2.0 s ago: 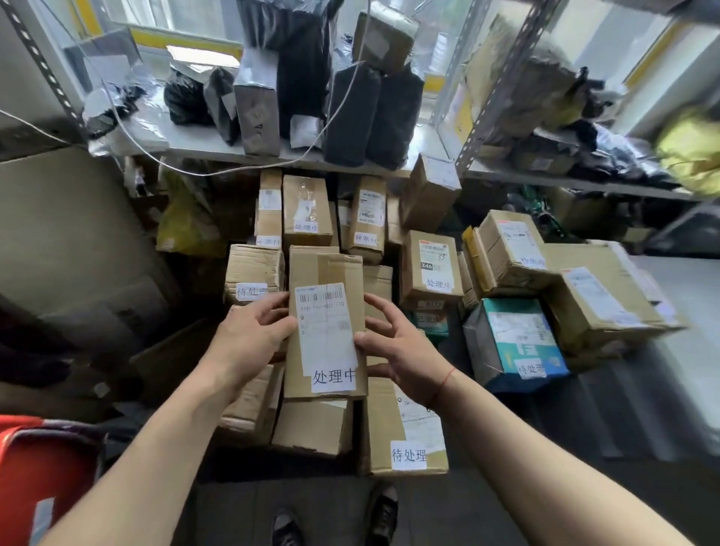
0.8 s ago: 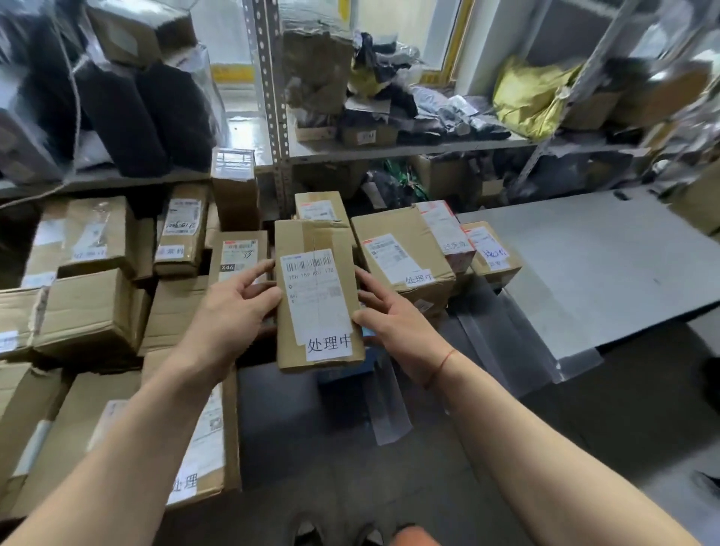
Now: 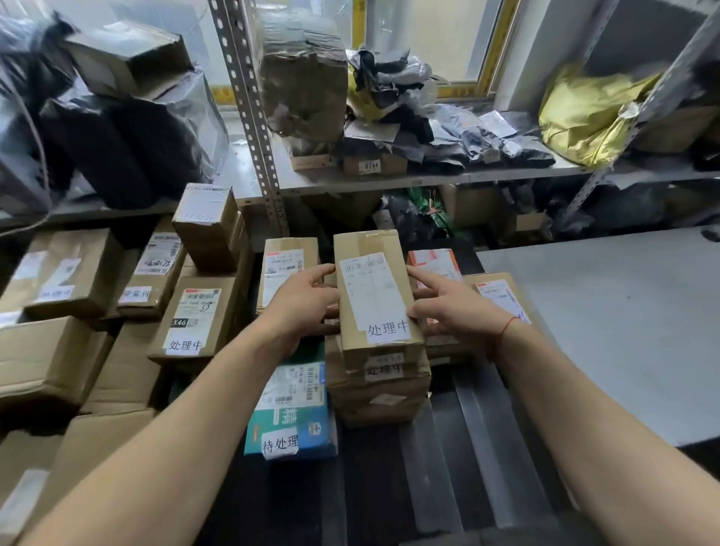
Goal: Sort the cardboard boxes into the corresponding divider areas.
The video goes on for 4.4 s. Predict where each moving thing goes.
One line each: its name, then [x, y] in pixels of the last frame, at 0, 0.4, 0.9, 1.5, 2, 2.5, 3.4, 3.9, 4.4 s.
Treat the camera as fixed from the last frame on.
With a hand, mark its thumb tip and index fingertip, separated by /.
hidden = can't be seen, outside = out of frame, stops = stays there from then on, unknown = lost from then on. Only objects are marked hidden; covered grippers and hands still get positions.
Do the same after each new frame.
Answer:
large cardboard box labeled 待处理: [90, 450] [90, 450] [90, 450] [90, 450] [90, 450] [90, 450] [56, 529] [79, 516] [158, 474]
left hand: [345, 294]/[343, 264] [337, 296]/[332, 270] [311, 299]/[315, 282] [178, 391]/[192, 368] [18, 478]/[29, 446] outside [44, 528]/[54, 509] [40, 516]/[59, 491] [94, 469]/[110, 455]
right hand: [409, 311]/[396, 268] [397, 315]/[392, 275] [406, 296]/[401, 277] [243, 383]/[242, 359] [151, 430]/[149, 409] [79, 467]/[88, 442] [46, 537]/[101, 493] [75, 538]/[104, 484] [145, 497]/[162, 448]

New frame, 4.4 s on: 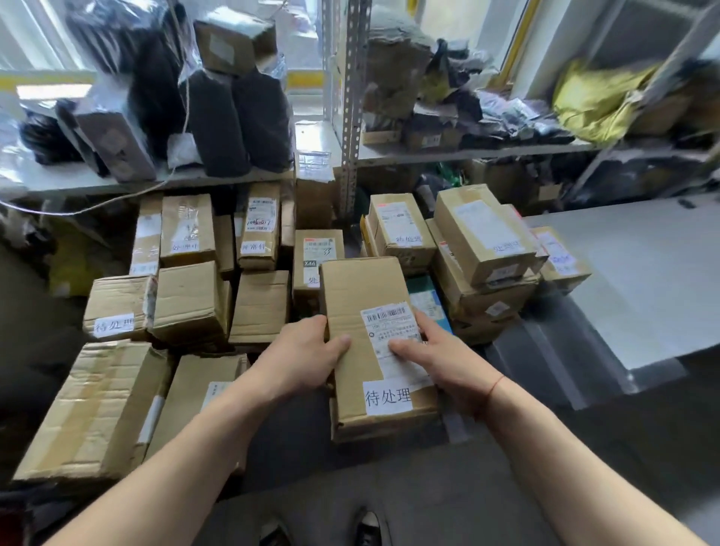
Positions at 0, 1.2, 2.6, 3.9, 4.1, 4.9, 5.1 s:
large cardboard box labeled 待处理: [376, 343] [429, 302] [416, 302] stops
creased cardboard box labeled 异常件: [96, 411] [96, 411] [96, 411] [96, 411] [128, 397] [105, 387] [109, 385]
left hand: [348, 331]/[341, 330] [412, 290]/[417, 292] [391, 287]/[380, 274] [100, 383]/[84, 359] [119, 406]/[72, 369] [23, 410]/[71, 388] [25, 416]/[60, 393]
right hand: [392, 345]/[389, 318] [459, 296]/[456, 264] [450, 274]/[451, 253] [159, 369]/[160, 349] [138, 389]/[140, 367] [102, 390]/[117, 365] [95, 391]/[115, 337]

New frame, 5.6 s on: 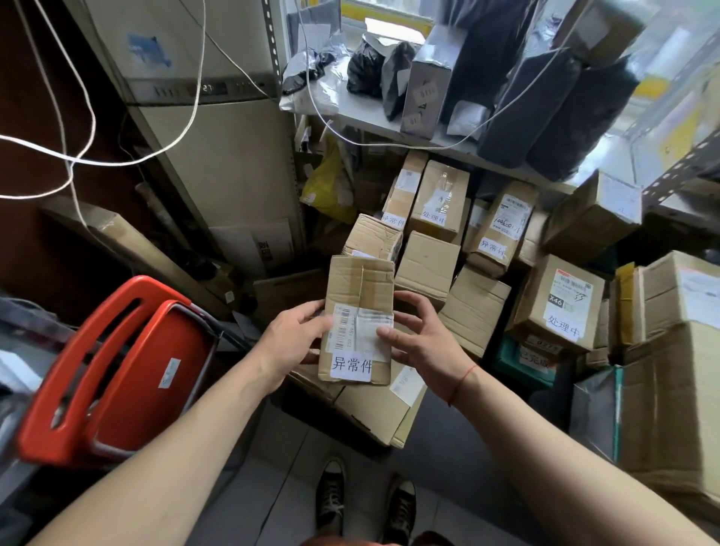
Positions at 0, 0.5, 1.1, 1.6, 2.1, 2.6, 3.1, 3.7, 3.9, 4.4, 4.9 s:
creased cardboard box labeled 异常件: [358, 320] [440, 323] outside outside outside outside outside outside outside stops
left hand: [332, 315]/[342, 303] [410, 313]/[420, 293] outside outside outside outside outside outside outside outside outside
right hand: [376, 330]/[391, 296] [469, 350]/[480, 316] outside outside outside outside outside outside outside outside outside

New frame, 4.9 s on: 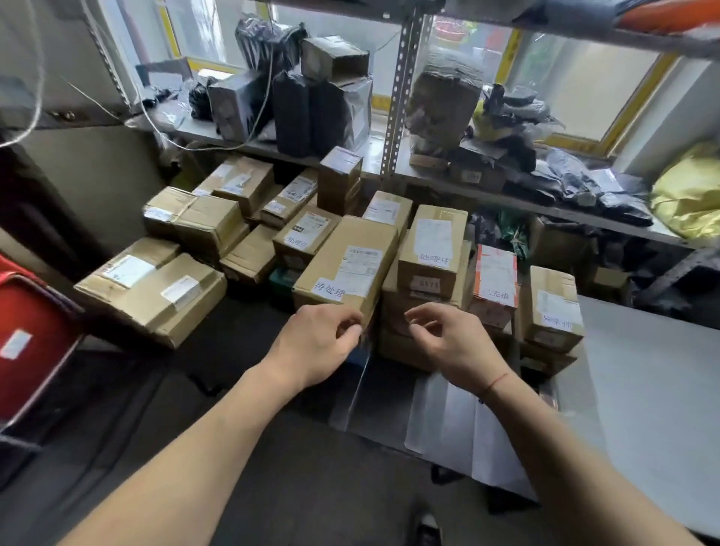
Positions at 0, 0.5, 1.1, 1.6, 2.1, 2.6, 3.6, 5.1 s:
small cardboard box labeled 已完成: [210, 223] [210, 223] [210, 223] [210, 223] [215, 214] [212, 195] [210, 199] [521, 235]
left hand: [358, 325]/[364, 316] [226, 275]/[230, 265] [180, 225]/[185, 220] [169, 215]/[173, 207] [172, 217]/[183, 200] [172, 178]/[188, 187] [169, 191]/[179, 175] [489, 229]/[494, 203]
right hand: [412, 323]/[406, 315] [279, 259]/[272, 252] [215, 219]/[220, 215] [195, 216]/[207, 209] [186, 210]/[220, 203] [219, 192]/[209, 201] [205, 214]/[220, 198] [554, 273]/[560, 238]

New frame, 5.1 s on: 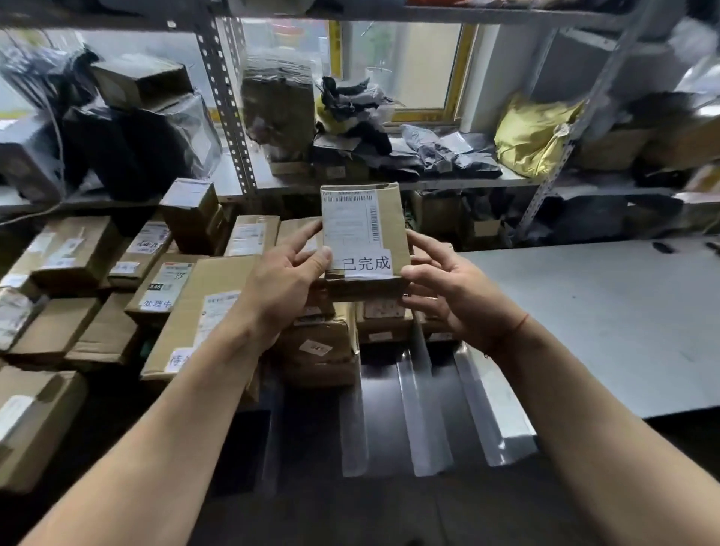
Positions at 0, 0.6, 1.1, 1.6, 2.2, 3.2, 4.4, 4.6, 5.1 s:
small cardboard box labeled 已完成: [366, 240] [409, 301] [394, 335] [395, 359] [392, 359] [395, 365] stops
left hand: [326, 249]/[325, 216] [406, 325]/[406, 335] [395, 360]/[390, 361] [397, 378]/[393, 381] [392, 377]/[387, 378] [400, 348]/[389, 340] [22, 351]/[26, 342] outside outside
right hand: [404, 272]/[399, 235] [436, 322]/[436, 295] [425, 349]/[430, 349] [426, 355]/[427, 356] [424, 354]/[425, 353] [431, 330]/[429, 332] [51, 336]/[55, 317] [19, 323]/[25, 305] outside

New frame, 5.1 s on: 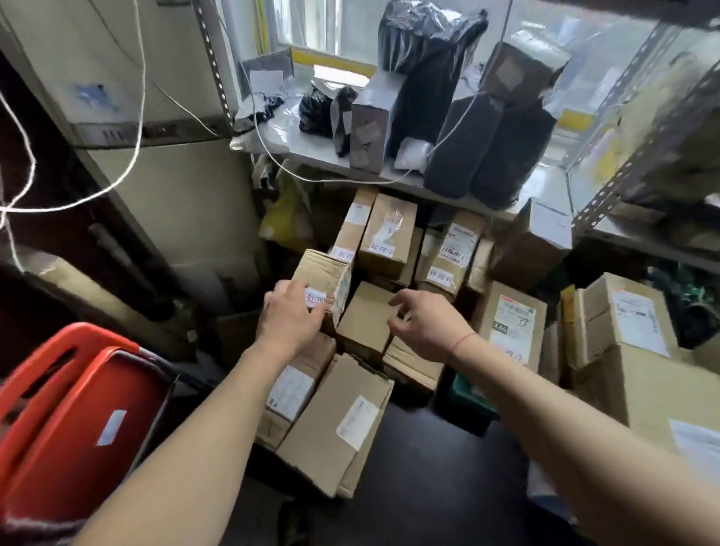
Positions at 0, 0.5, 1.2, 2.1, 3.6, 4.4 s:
small worn cardboard box labeled 待处理: [322, 284] [320, 282] [340, 272] [518, 279] [672, 315] [676, 314]
left hand: [319, 303]/[305, 287] [295, 278]/[291, 280] [318, 268]/[312, 268] [492, 277]/[488, 267] [671, 315]/[664, 318] [659, 301]/[645, 297]
right hand: [388, 316]/[388, 299] [310, 308]/[335, 284] [346, 293]/[360, 274] [557, 319]/[556, 290] [718, 350]/[717, 309] outside

